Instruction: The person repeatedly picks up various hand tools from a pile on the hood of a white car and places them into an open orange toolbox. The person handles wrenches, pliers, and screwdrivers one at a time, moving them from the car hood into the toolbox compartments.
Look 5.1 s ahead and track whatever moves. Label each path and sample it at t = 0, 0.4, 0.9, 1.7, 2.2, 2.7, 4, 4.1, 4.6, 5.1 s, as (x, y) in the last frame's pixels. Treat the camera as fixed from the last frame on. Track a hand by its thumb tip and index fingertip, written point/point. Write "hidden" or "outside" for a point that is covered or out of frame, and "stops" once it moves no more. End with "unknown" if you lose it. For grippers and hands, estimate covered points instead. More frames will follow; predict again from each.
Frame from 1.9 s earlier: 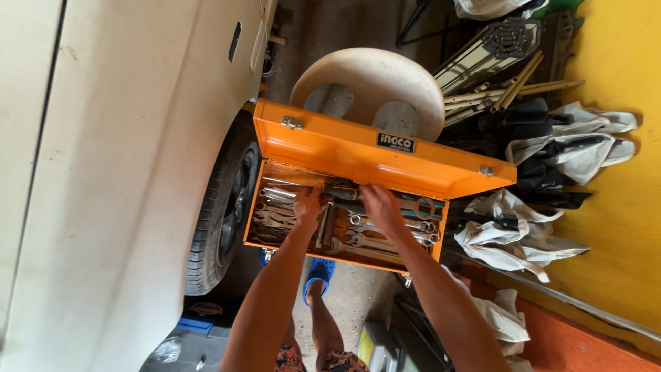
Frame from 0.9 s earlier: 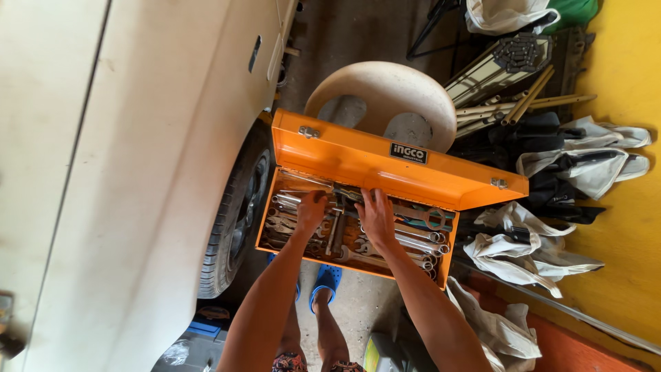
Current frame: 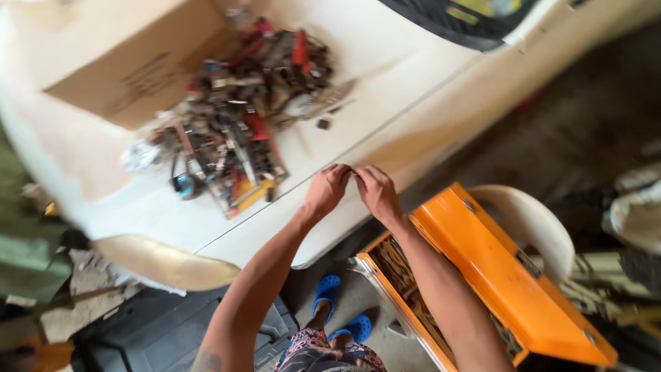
thin silver hex key: hidden (326, 107) (326, 107) (308, 121) (472, 167) (498, 282) (437, 245) (437, 244) (427, 248) (427, 248)
metal swivel socket joint: hidden (268, 181) (305, 165) (361, 162) (447, 188) (516, 318) (450, 302) (449, 302) (445, 303) (450, 292)
left hand: (348, 172)/(349, 171) (276, 192)/(268, 187) (310, 169)/(306, 165) (307, 122)/(302, 125) (433, 173)/(430, 175) (484, 253)/(480, 253) (420, 234)/(423, 236) (420, 236)/(422, 236) (429, 269)/(426, 266) (450, 291)/(455, 285)
right hand: (358, 176)/(356, 170) (297, 180)/(295, 175) (321, 157)/(315, 153) (366, 153)/(361, 152) (456, 170)/(448, 173) (526, 305)/(521, 304) (447, 302)/(453, 297) (444, 301)/(452, 297) (442, 300)/(448, 299) (451, 295)/(452, 289)

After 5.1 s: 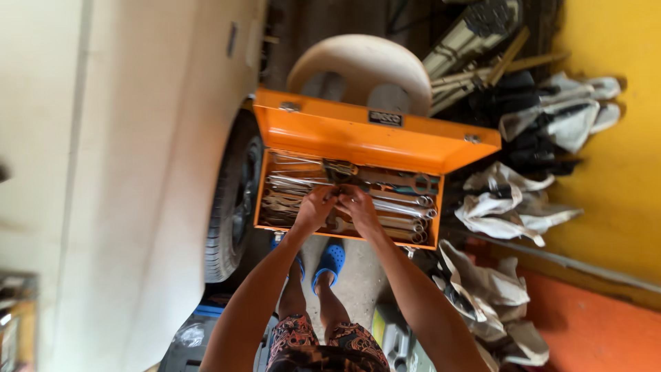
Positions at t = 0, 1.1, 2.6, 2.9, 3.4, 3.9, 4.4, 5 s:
metal swivel socket joint: (339, 196) (45, 239) (33, 183) (26, 188) (29, 157) (14, 204) (23, 233) outside
left hand: (335, 199)/(336, 188) outside outside outside outside outside outside outside/(9, 216)
right hand: (343, 196)/(341, 188) outside outside outside outside outside outside (31, 190)/(38, 172)

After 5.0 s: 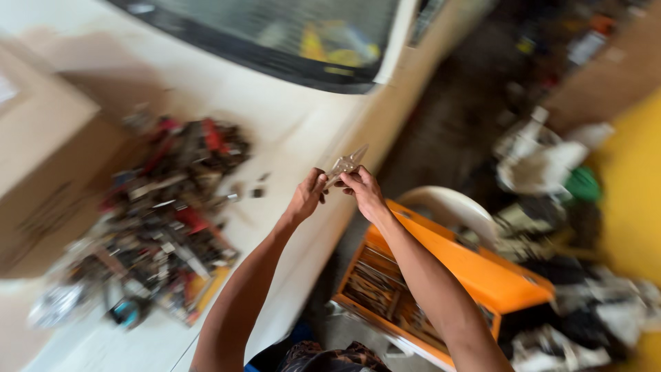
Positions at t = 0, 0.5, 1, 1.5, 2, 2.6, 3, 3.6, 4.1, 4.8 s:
silver locking pliers: (344, 167) (479, 231) (474, 258) (449, 293) (431, 292) (376, 261) (371, 256) (378, 270) stops
red utility knife: (213, 136) (213, 136) (213, 136) (213, 136) (213, 136) (213, 136) (213, 136) (213, 136) (213, 136) (234, 149)
left hand: (324, 174)/(325, 181) (460, 250)/(456, 233) (469, 270)/(468, 273) (433, 287)/(430, 287) (414, 287)/(413, 285) (366, 275)/(366, 271) (363, 270)/(363, 266) (334, 217)/(334, 209) (248, 203)/(248, 197) (216, 181)/(216, 178)
right hand: (343, 174)/(343, 170) (462, 240)/(464, 234) (463, 283)/(467, 275) (459, 310)/(460, 298) (449, 303)/(448, 294) (391, 271)/(389, 264) (384, 262)/(384, 251) (349, 213)/(346, 198) (283, 194)/(277, 183) (234, 163)/(242, 156)

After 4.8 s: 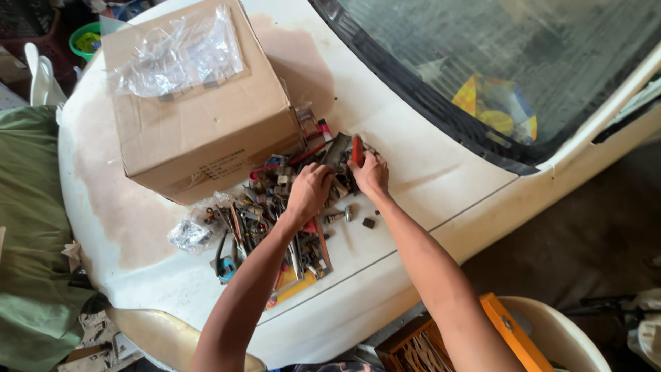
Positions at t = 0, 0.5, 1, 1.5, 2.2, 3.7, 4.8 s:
red utility knife: (357, 151) (385, 156) (389, 151) stops
dark slim metal tool: hidden hidden (348, 172) (355, 162) (555, 273) outside (455, 365)
left hand: (329, 175)/(331, 172) (335, 175)/(336, 171) (342, 177)/(341, 169) (341, 172)/(342, 166) (527, 281)/(524, 275) outside outside/(444, 371)
right hand: (350, 162)/(360, 158) (387, 171)/(391, 158) (353, 182)/(361, 179) (359, 176)/(365, 179) (531, 281)/(525, 280) outside outside

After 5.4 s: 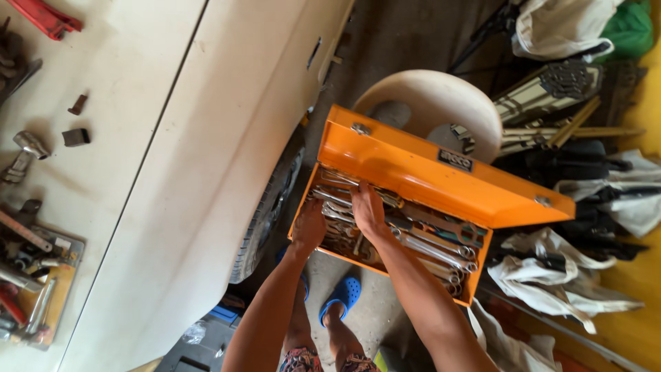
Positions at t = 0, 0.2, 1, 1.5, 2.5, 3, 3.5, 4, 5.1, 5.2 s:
L-shaped socket wrench: hidden hidden hidden hidden outside outside outside outside (385, 247) (370, 244)
left hand: (323, 216)/(322, 200) (322, 213)/(321, 190) (250, 193)/(252, 184) outside outside outside outside outside (364, 235)/(359, 233) (358, 239)/(357, 233)
right hand: (359, 197)/(355, 189) (348, 190)/(346, 179) (265, 184)/(261, 174) outside outside outside outside (100, 25)/(125, 21) (404, 249)/(399, 256) (385, 267)/(383, 256)

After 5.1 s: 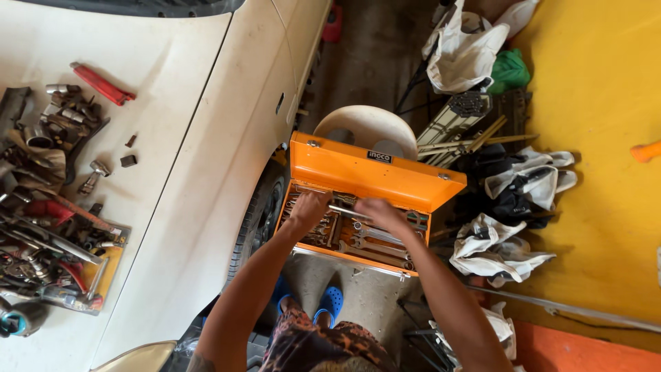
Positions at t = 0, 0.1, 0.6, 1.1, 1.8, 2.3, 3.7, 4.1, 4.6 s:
L-shaped socket wrench: (345, 211) (336, 213) (329, 202) (332, 209) (332, 202) (333, 201) (314, 206) stops
left hand: (329, 205)/(327, 205) (327, 210)/(326, 207) (324, 212)/(321, 213) (321, 203)/(321, 199) (315, 193)/(316, 191) (314, 192)/(315, 188) (298, 180)/(294, 174) (201, 190)/(200, 187) (33, 227)/(29, 223)
right hand: (355, 206)/(355, 215) (346, 224)/(345, 219) (318, 226)/(317, 225) (345, 208)/(346, 209) (344, 202)/(346, 201) (343, 199)/(347, 196) (321, 186)/(325, 173) (226, 186)/(223, 173) (122, 204)/(117, 195)

